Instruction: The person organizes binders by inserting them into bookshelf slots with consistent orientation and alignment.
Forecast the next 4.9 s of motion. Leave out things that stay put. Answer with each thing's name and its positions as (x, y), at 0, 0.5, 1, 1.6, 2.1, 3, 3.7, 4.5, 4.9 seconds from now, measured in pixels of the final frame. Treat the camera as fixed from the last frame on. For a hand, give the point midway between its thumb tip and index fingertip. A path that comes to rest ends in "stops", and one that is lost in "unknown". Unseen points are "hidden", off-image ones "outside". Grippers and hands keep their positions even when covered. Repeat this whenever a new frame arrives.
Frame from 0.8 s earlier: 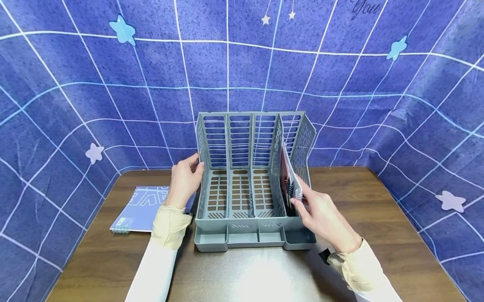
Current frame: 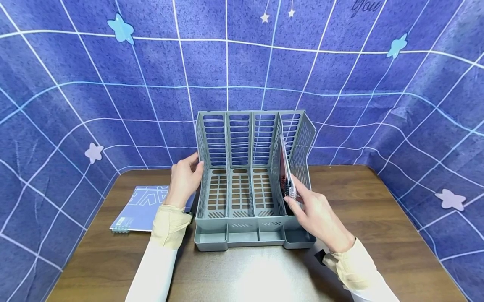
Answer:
left hand: (198, 157) (198, 157) (197, 157) (198, 156) (198, 157) (198, 157) (179, 152) (172, 222) (168, 226)
right hand: (281, 186) (281, 188) (288, 188) (315, 167) (304, 175) (301, 179) stops

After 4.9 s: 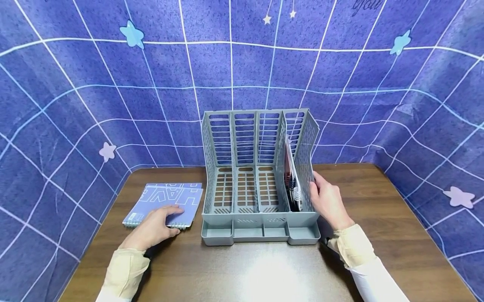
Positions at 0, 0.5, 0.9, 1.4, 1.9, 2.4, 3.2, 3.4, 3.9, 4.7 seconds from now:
light blue notebook with outlined letters and teal rings: (164, 203) (165, 204) (166, 204) (172, 202) (165, 187) (164, 183) (168, 154) (188, 147) (244, 146) (266, 151)
left hand: (176, 221) (176, 222) (175, 219) (164, 207) (150, 194) (141, 186) (128, 174) (149, 166) (206, 158) (236, 159)

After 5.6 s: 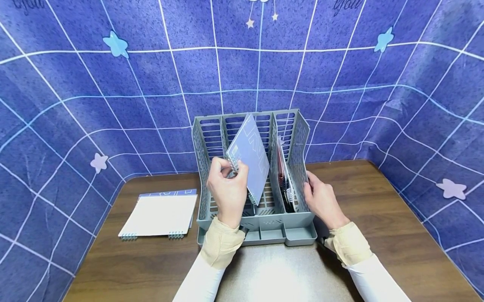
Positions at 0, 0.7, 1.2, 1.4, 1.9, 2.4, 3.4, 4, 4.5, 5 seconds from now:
light blue notebook with outlined letters and teal rings: (250, 159) (250, 161) (253, 164) (253, 165) (252, 164) (252, 167) (252, 169) (251, 175) stops
left hand: (231, 167) (233, 170) (237, 173) (238, 174) (241, 179) (243, 182) (245, 180) (245, 171) (236, 160) (218, 162)

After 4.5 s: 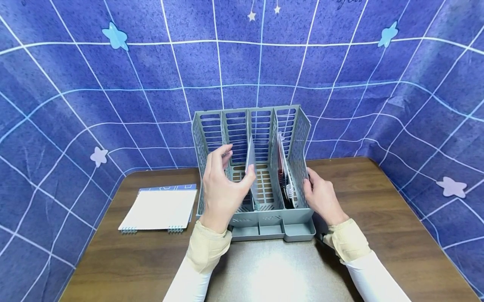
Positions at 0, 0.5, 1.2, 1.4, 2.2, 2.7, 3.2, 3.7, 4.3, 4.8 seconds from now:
blue and white notebook with bold lettering: (160, 209) (160, 209) (160, 209) (160, 209) (160, 209) (156, 207) (156, 207) (157, 204) (156, 202) (156, 195)
left hand: (236, 156) (218, 158) (185, 182) (182, 187) (177, 220) (174, 222) (171, 223) (166, 216) (158, 208) (148, 201)

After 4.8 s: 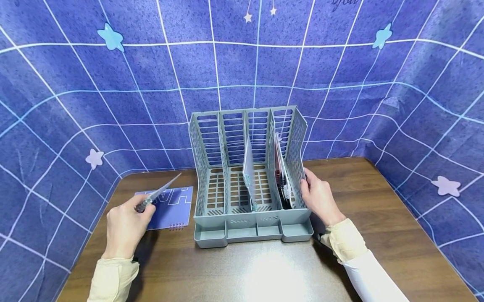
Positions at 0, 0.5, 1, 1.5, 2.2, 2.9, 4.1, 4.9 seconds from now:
blue and white notebook with bold lettering: (153, 196) (149, 194) (147, 198) (148, 195) (165, 193) (197, 180) (236, 151) (261, 155)
left hand: (145, 203) (135, 195) (127, 195) (119, 195) (134, 192) (152, 183) (192, 162) (229, 159)

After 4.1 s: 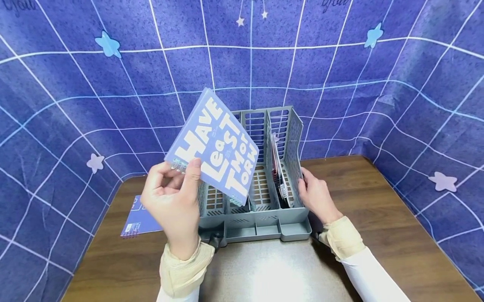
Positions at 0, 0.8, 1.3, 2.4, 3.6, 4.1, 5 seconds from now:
blue and white notebook with bold lettering: (216, 148) (243, 152) (250, 158) (258, 165) (255, 168) (256, 171) (251, 172)
left hand: (187, 163) (224, 160) (240, 166) (256, 178) (254, 182) (256, 185) (247, 186)

